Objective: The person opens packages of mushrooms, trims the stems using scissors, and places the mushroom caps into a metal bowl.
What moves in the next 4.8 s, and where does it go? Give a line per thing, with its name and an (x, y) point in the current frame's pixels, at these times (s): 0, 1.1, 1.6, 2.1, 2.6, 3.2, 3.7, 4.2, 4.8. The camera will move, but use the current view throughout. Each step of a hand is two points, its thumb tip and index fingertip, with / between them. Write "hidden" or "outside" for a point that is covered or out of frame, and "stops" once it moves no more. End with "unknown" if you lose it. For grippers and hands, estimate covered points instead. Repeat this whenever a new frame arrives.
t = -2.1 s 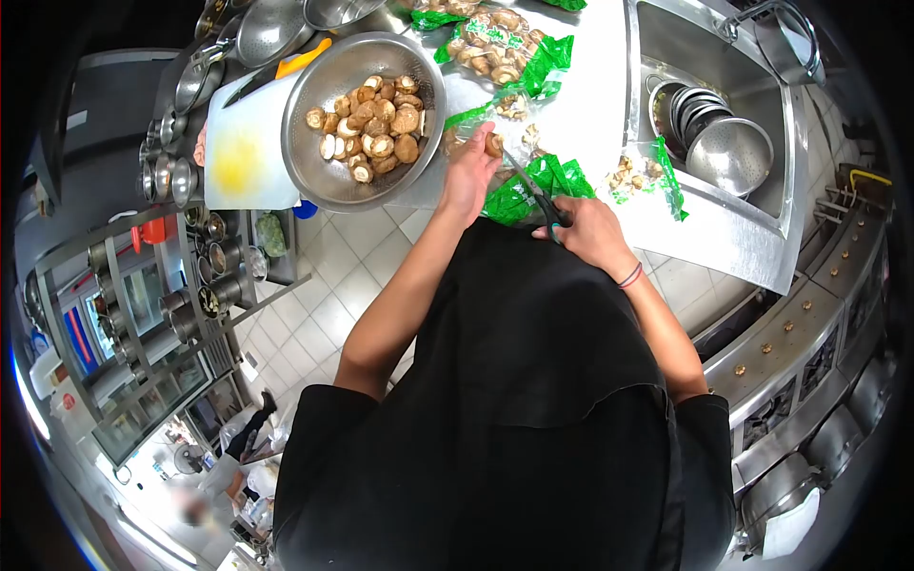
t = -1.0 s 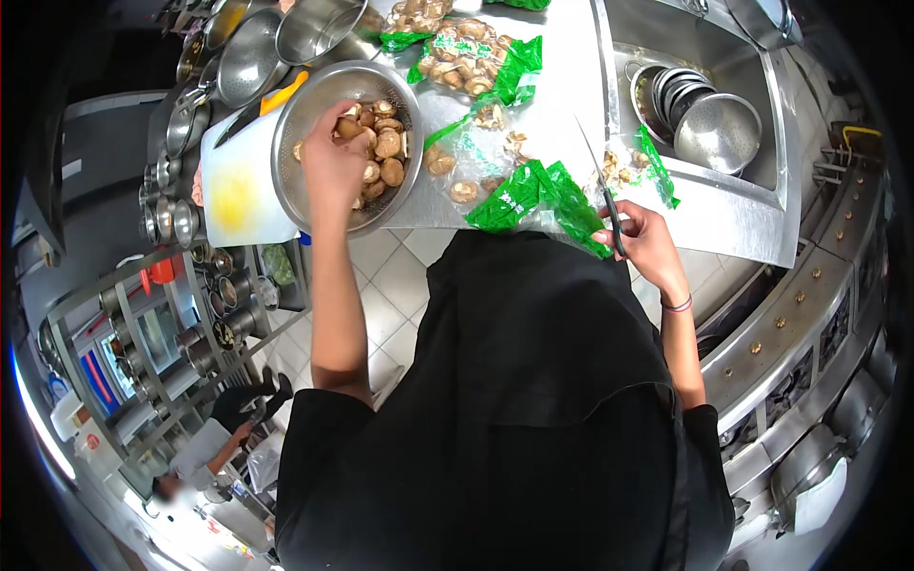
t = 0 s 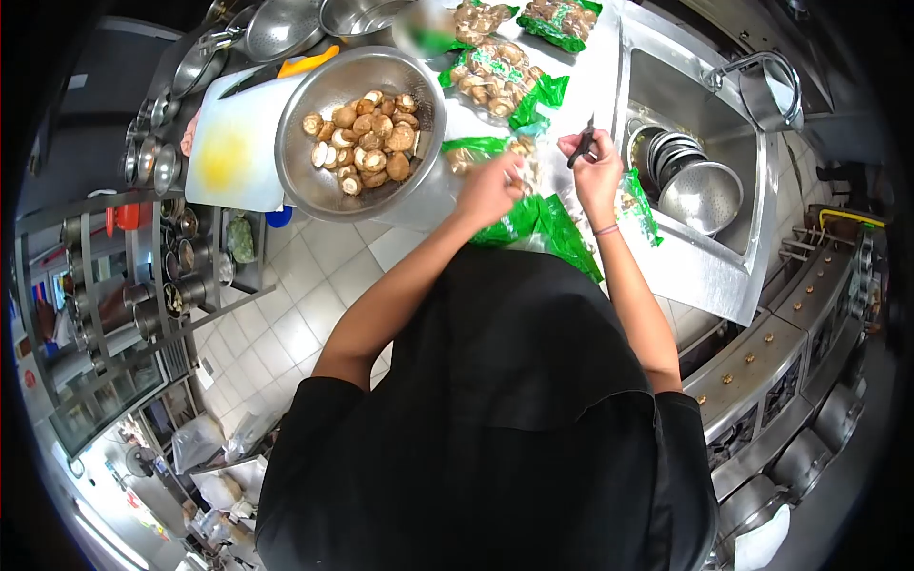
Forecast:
black-handled scissors: (584, 141) (535, 223) (620, 216) (608, 225) (547, 207) (545, 211) (520, 220) (594, 213) (596, 221)
brown mushroom: hidden hidden hidden hidden (509, 178) (478, 163) (486, 164) hidden hidden
left hand: (515, 190)/(519, 168) (501, 174)/(493, 161) (475, 153)/(502, 136) (467, 175)/(469, 173) (499, 179)/(504, 160) (482, 149)/(488, 151) (476, 162)/(482, 154) (425, 139)/(436, 114) (493, 195)/(503, 202)
right hand: (569, 150)/(574, 137) (534, 257)/(552, 252) (603, 246)/(603, 233) (592, 252)/(593, 238) (544, 248)/(561, 235) (546, 253)/(560, 227) (523, 251)/(538, 242) (587, 254)/(585, 243) (587, 256)/(587, 248)

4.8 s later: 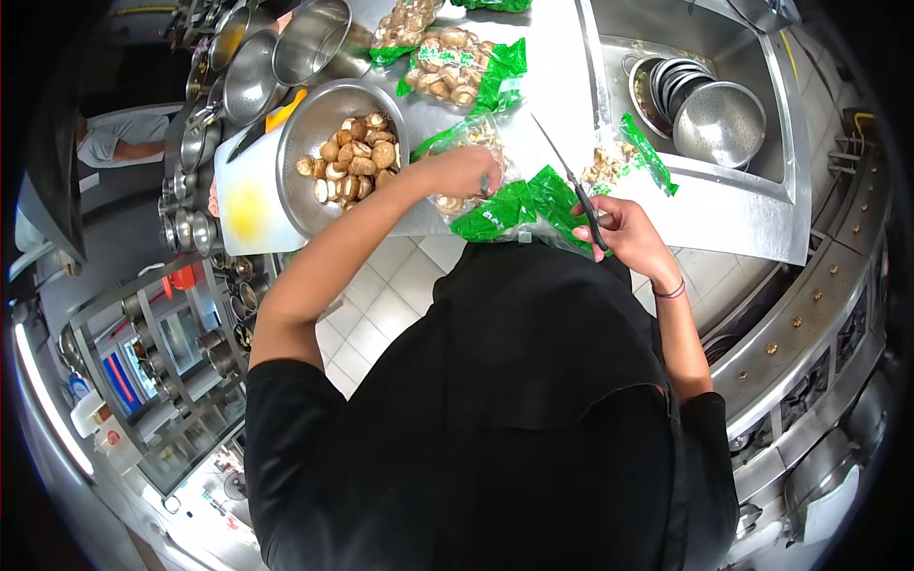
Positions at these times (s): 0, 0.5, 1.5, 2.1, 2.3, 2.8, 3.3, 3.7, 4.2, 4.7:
black-handled scissors: (578, 190) (566, 166) (499, 204) (473, 231) (496, 263) (575, 197) (656, 180) (626, 177) (553, 190) (585, 179)
opened green and clear mushroom bag: (507, 197) (488, 197) (469, 189) (469, 189) (469, 189) (486, 189) (523, 173) stops
brown mushroom: hidden hidden (456, 148) (466, 174) (452, 190) hidden hidden hidden hidden hidden
left hand: (478, 187)/(490, 191) (467, 190)/(474, 167) (463, 160)/(458, 133) (472, 190)/(467, 160) (459, 206)/(454, 181) (463, 186)/(470, 164) (495, 157)/(504, 131) (510, 144)/(507, 125) (483, 167)/(472, 156) (521, 152)/(510, 125)
right hand: (574, 232)/(577, 220) (565, 211)/(566, 199) (493, 247)/(517, 222) (462, 263)/(486, 259) (479, 275)/(489, 268) (562, 234)/(559, 221) (648, 220)/(642, 205) (623, 219)/(619, 199) (569, 237)/(577, 216) (580, 226)/(593, 207)

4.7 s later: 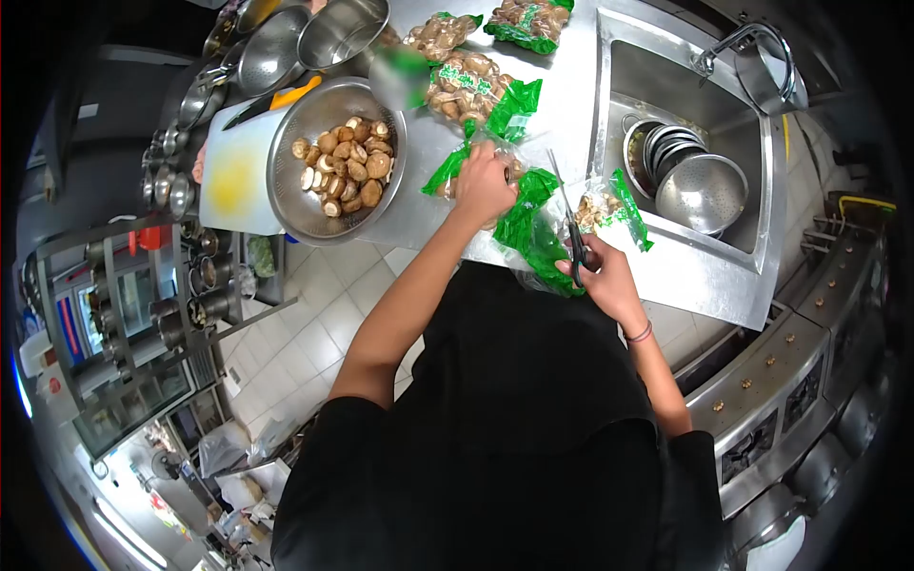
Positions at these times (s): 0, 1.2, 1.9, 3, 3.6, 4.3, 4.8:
black-handled scissors: (571, 223) (557, 228) (534, 220) (516, 234) (552, 224) (586, 223) (589, 233)
opened green and clear mushroom bag: (523, 203) (523, 203) (523, 203) (523, 203) (523, 203) (523, 203) (497, 221)
left hand: (514, 186)/(509, 159) (358, 163)/(359, 131) (471, 157)/(477, 148) (473, 190)/(471, 164) (493, 178)/(479, 176) (484, 186)/(506, 180) (472, 230)/(480, 222)
right hand: (558, 265)/(573, 250) (537, 260)/(540, 249) (532, 269)/(544, 239) (510, 257)/(518, 261) (538, 259)/(543, 249) (567, 252)/(573, 237) (569, 261)/(575, 247)

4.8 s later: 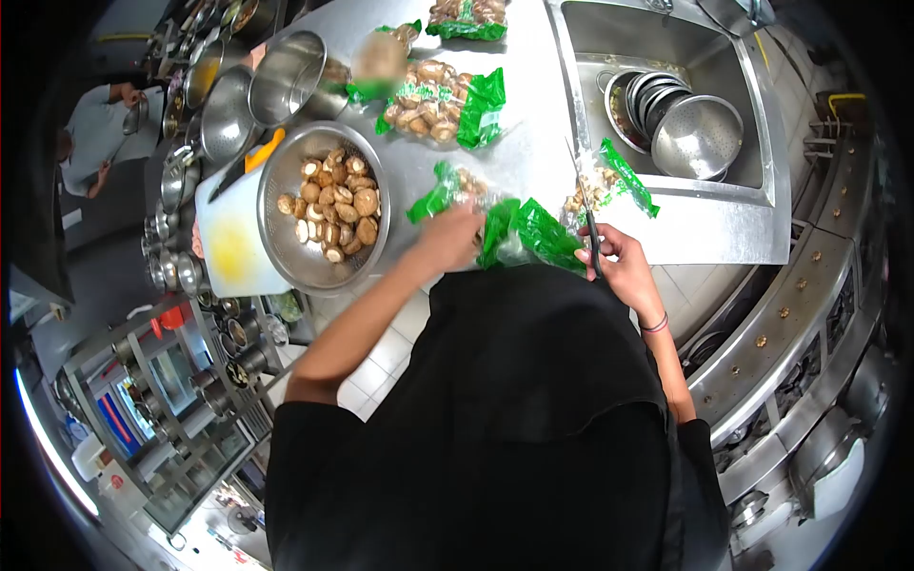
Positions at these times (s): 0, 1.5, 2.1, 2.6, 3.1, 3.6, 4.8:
black-handled scissors: (590, 220) (533, 248) (581, 214) (569, 222) (527, 230) (537, 223) (611, 253)
opened green and clear mushroom bag: (497, 226) (462, 214) (489, 214) (461, 224) (479, 206) (498, 196) (498, 196)
brown mushroom: (362, 237) (362, 237) hidden hidden hidden (437, 198) (304, 244)
left hand: (474, 242)/(479, 232) (375, 221)/(346, 206) (437, 197)/(445, 188) (421, 234)/(422, 234) (456, 218)/(450, 202) (452, 199)/(435, 177) (353, 232)/(324, 214)
right hand: (577, 254)/(580, 237) (533, 277)/(536, 271) (576, 253)/(573, 240) (567, 270)/(566, 256) (530, 274)/(529, 258) (537, 256)/(555, 260) (596, 265)/(593, 246)

